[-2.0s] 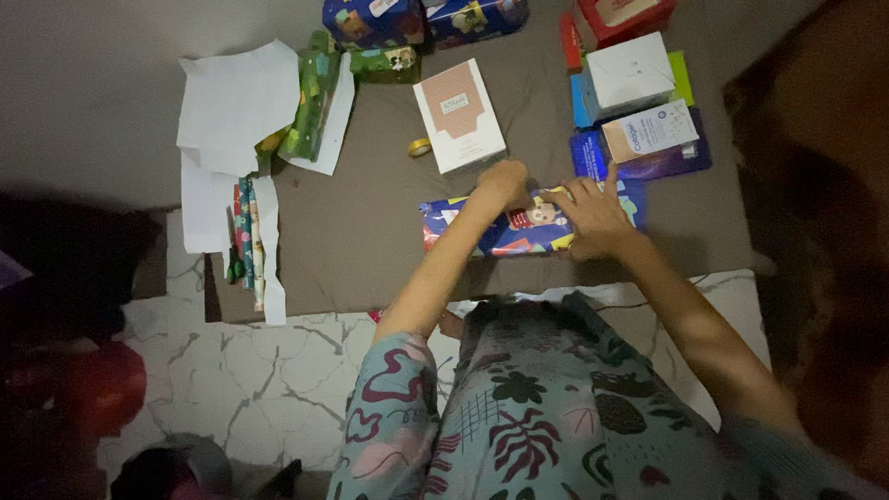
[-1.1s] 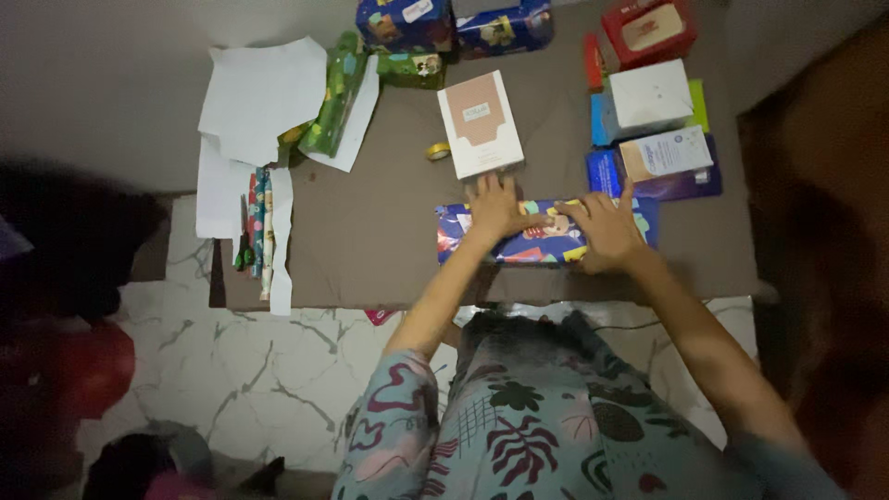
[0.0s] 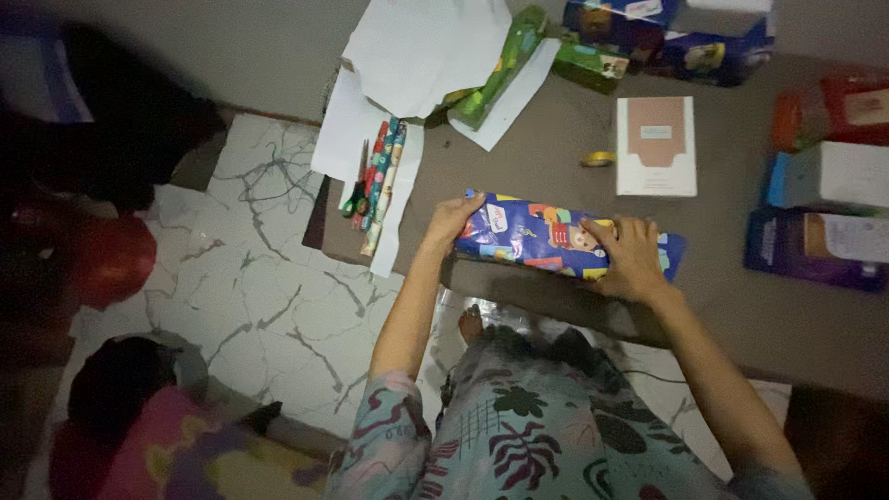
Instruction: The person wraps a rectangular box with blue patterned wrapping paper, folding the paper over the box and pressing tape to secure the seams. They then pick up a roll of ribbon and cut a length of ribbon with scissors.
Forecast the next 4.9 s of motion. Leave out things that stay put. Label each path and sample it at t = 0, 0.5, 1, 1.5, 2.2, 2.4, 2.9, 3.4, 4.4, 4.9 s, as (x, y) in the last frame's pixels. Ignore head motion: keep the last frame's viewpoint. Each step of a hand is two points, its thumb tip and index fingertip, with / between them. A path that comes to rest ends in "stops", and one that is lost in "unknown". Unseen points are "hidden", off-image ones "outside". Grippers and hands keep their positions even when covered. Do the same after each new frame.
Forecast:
long box wrapped in blue patterned paper: (567, 240) (574, 230) (573, 225) (578, 229) (576, 230) (579, 230) (580, 224) (581, 226) (584, 228) (589, 226)
left hand: (477, 202)/(477, 210) (488, 201)/(489, 206) (499, 204)/(498, 207) (512, 211)/(514, 213) (508, 215)/(502, 214) (494, 225)/(490, 208) (502, 258)/(510, 248) (480, 258)/(486, 246) (512, 197)/(511, 177) (513, 197)/(506, 191)
right hand: (590, 294)/(583, 219) (515, 273)/(508, 202) (520, 260)/(507, 201) (520, 261)/(503, 213) (516, 258)/(506, 215) (525, 259)/(510, 214) (511, 256)/(507, 211) (519, 254)/(508, 211) stops

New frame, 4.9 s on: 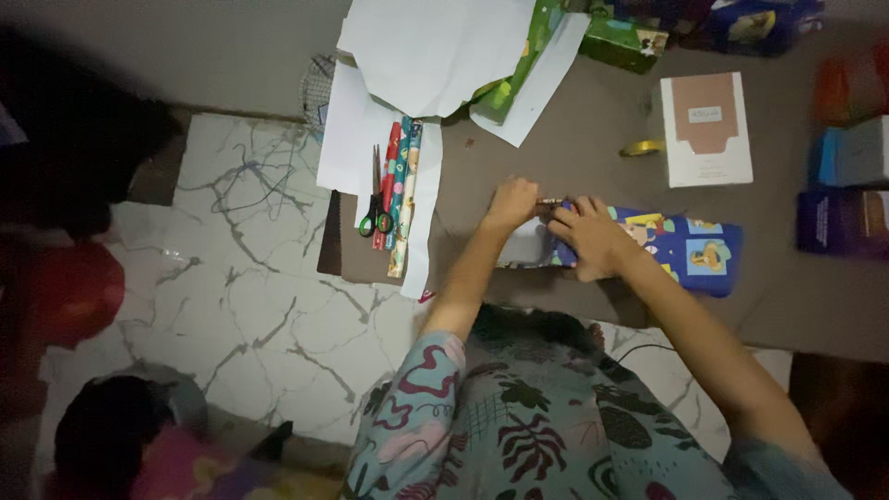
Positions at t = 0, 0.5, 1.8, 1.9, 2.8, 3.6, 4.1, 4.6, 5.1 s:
left hand: (543, 208)/(534, 202) (549, 211)/(546, 204) (553, 208)/(554, 200) (556, 205)/(551, 200) (539, 210)/(537, 202) (536, 218)/(545, 215) (545, 226)/(547, 221) (544, 242)/(553, 229) (546, 245)/(551, 240)

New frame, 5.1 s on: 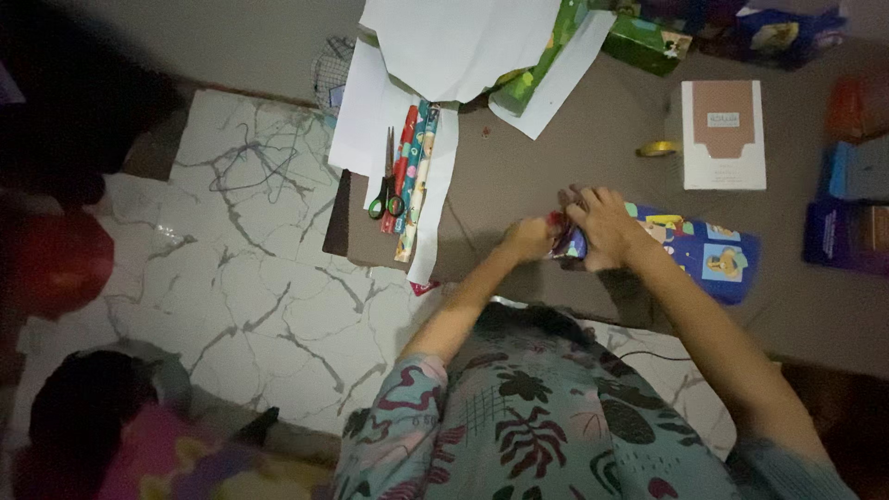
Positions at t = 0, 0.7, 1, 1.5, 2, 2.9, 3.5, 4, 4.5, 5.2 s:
long box wrapped in blue patterned paper: (649, 246) (652, 243) (654, 243) (624, 195) (627, 116) (700, 12) outside outside outside outside
left hand: (553, 239)/(557, 234) (526, 238)/(542, 213) (504, 244)/(519, 225) (492, 207)/(464, 142) (602, 152)/(565, 119) (620, 23)/(582, 5) outside (607, 4)/(608, 4) (643, 11)/outside (649, 27)/(650, 4)
right hand: (577, 269)/(568, 210) (580, 260)/(568, 205) (580, 262)/(570, 203) (587, 238)/(613, 183) (564, 162)/(654, 121) (627, 130)/(648, 57) (633, 86)/(656, 14) (628, 99)/(661, 11) (649, 79)/outside (635, 76)/outside

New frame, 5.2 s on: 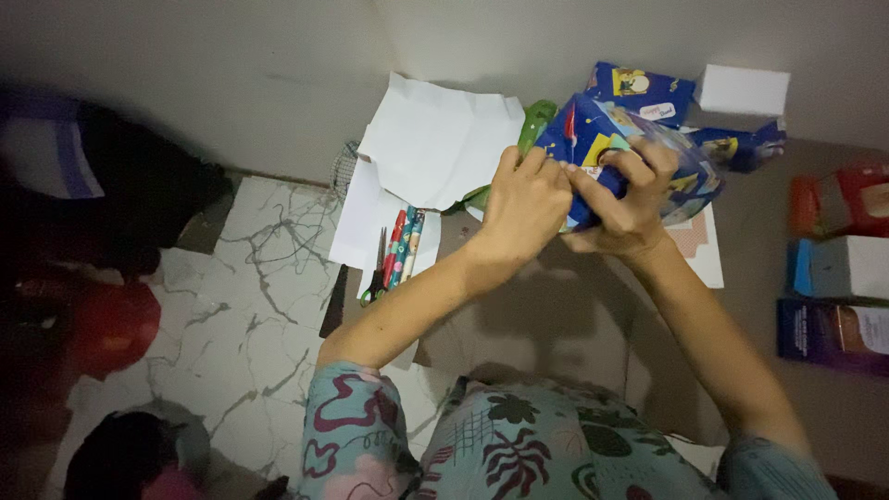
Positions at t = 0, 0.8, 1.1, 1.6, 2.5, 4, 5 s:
long box wrapped in blue patterned paper: (621, 164) (619, 161) (616, 162) (616, 158) (609, 159) (595, 186) (582, 245)
left hand: (557, 193)/(558, 175) (539, 228)/(573, 142) (541, 205)/(578, 181) (524, 214)/(526, 196) (542, 216)/(557, 202) (546, 222)/(559, 206) (548, 222)/(549, 200)
right hand: (553, 225)/(570, 172) (567, 223)/(602, 175) (576, 214)/(597, 170) (568, 214)/(595, 171) (565, 207)/(596, 166) (552, 233)/(575, 193) (592, 227)/(606, 204)

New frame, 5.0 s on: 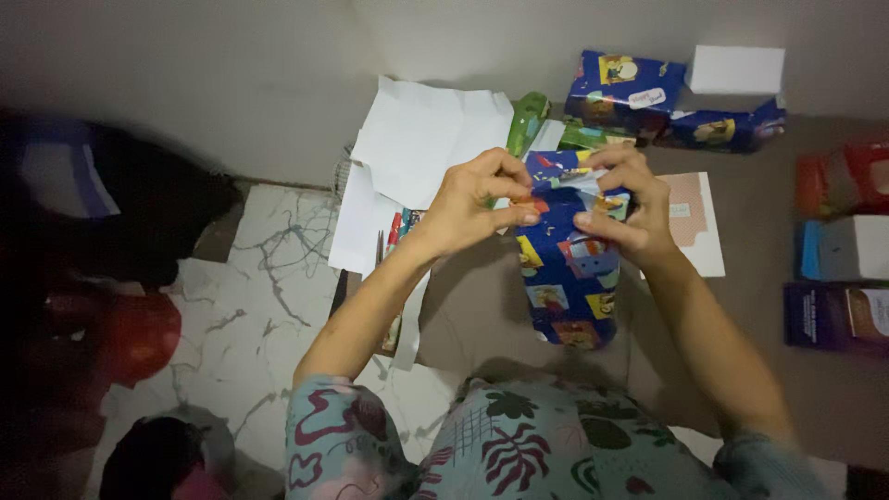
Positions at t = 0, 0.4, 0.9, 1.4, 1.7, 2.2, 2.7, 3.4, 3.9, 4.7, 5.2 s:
long box wrapped in blue patterned paper: (572, 243) (588, 232) (626, 226) (625, 242) (615, 225) (603, 215) (600, 223) (588, 265) (604, 292) (584, 333) (584, 337)
left hand: (536, 221)/(536, 199) (538, 226)/(544, 187) (576, 285)/(582, 265) (581, 289)/(597, 288) (578, 267)/(586, 259) (551, 266)/(571, 258) (568, 269)/(591, 251) (536, 229)/(554, 210) (532, 207)/(532, 205) (513, 268)/(513, 265) (511, 271)/(513, 270)
right hand: (583, 225)/(597, 200) (611, 225)/(621, 195) (613, 288)/(637, 259) (624, 302)/(635, 273) (608, 272)/(624, 243) (583, 265)/(607, 224) (581, 265)/(602, 229) (579, 235)/(587, 216) (552, 216)/(559, 215) (535, 277)/(540, 278) (539, 284)/(547, 285)

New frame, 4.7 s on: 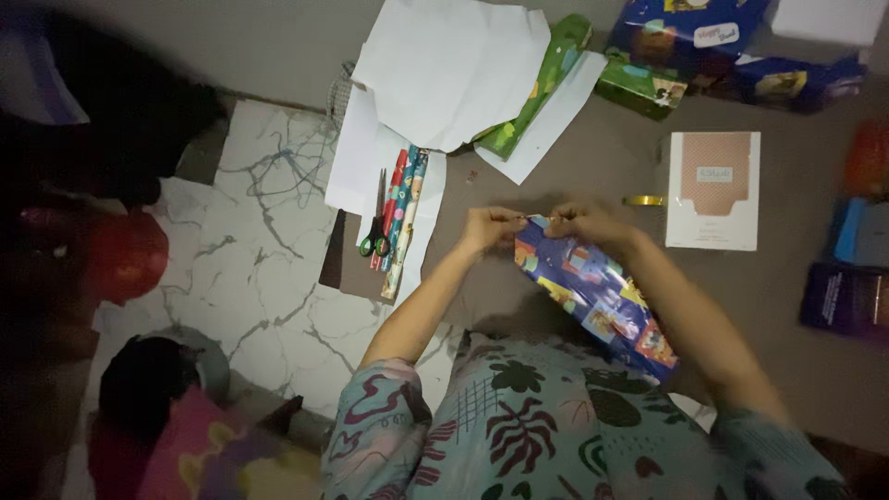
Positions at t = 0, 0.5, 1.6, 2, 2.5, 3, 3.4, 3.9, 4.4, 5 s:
long box wrapped in blue patterned paper: (593, 294) (593, 299) (595, 301) (596, 300) (595, 304) (594, 308) (595, 309) (596, 308) (599, 307) (605, 308)
left hand: (523, 221)/(523, 218) (521, 225)/(522, 223) (528, 227)/(536, 224) (528, 228)/(537, 229) (524, 233)/(535, 234) (524, 241)/(532, 237) (526, 241)/(532, 240) (523, 244)/(524, 248) (528, 244)/(525, 245) (522, 263)/(528, 253)
right hand: (548, 233)/(553, 235) (552, 241)/(559, 242) (551, 248)/(552, 233) (551, 240)/(550, 234) (554, 246)/(552, 242) (552, 251)/(552, 247) (550, 254)/(549, 248) (548, 244)/(553, 248) (539, 250)/(535, 250) (544, 254)/(537, 250)

